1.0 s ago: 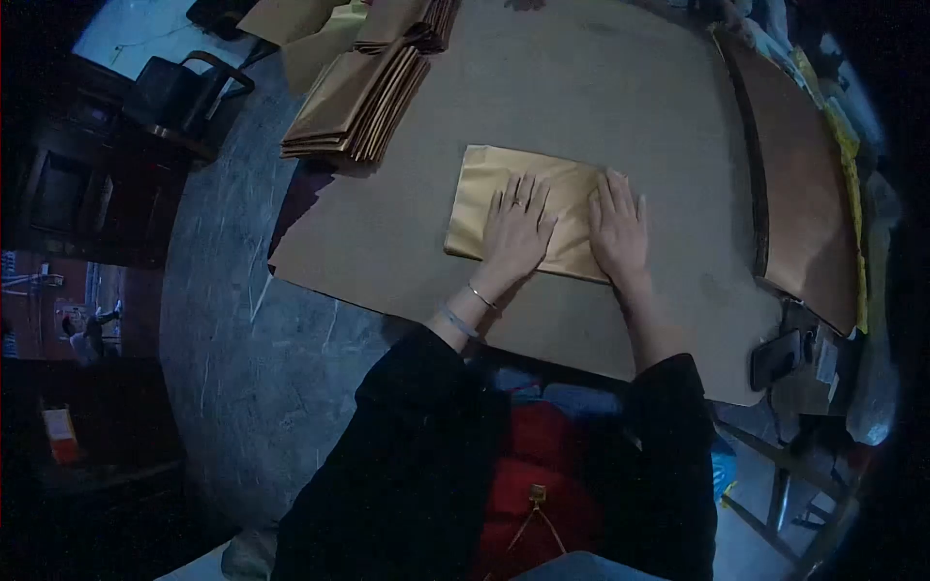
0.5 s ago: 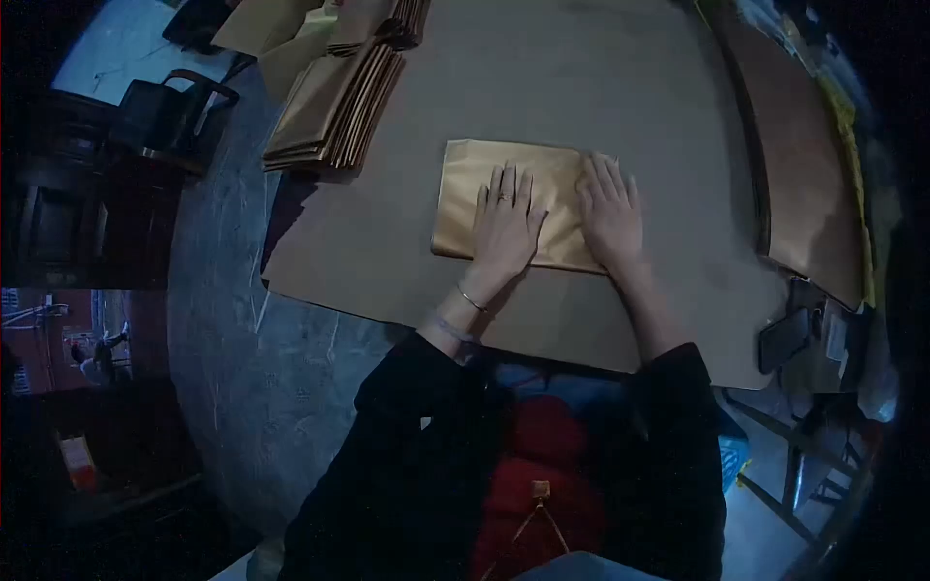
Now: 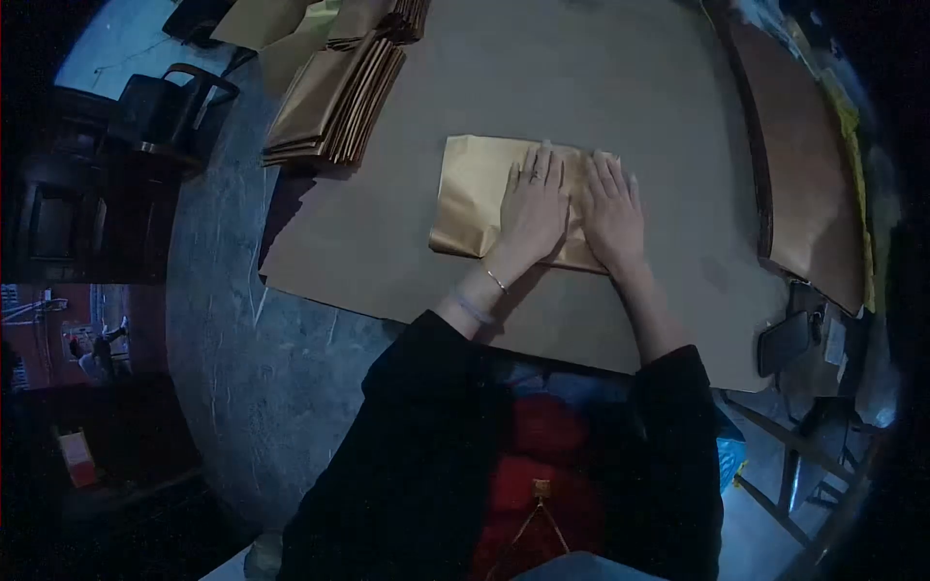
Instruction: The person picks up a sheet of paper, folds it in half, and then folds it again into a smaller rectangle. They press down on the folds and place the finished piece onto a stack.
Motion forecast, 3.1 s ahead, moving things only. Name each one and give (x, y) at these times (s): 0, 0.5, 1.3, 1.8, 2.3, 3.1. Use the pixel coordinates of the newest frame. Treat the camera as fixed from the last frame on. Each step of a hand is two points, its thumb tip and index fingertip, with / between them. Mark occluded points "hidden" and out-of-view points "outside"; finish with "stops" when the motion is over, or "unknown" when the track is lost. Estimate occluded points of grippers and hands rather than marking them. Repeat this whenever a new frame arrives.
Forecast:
left hand: (566, 189)/(554, 154) (561, 178)/(547, 145) (463, 161)/(440, 132) (539, 210)/(521, 172) (538, 210)/(522, 171) (489, 200)/(464, 169)
right hand: (587, 190)/(592, 160) (588, 191)/(594, 158) (587, 190)/(597, 160) (588, 189)/(598, 159) (537, 203)/(542, 167) (594, 216)/(607, 179)

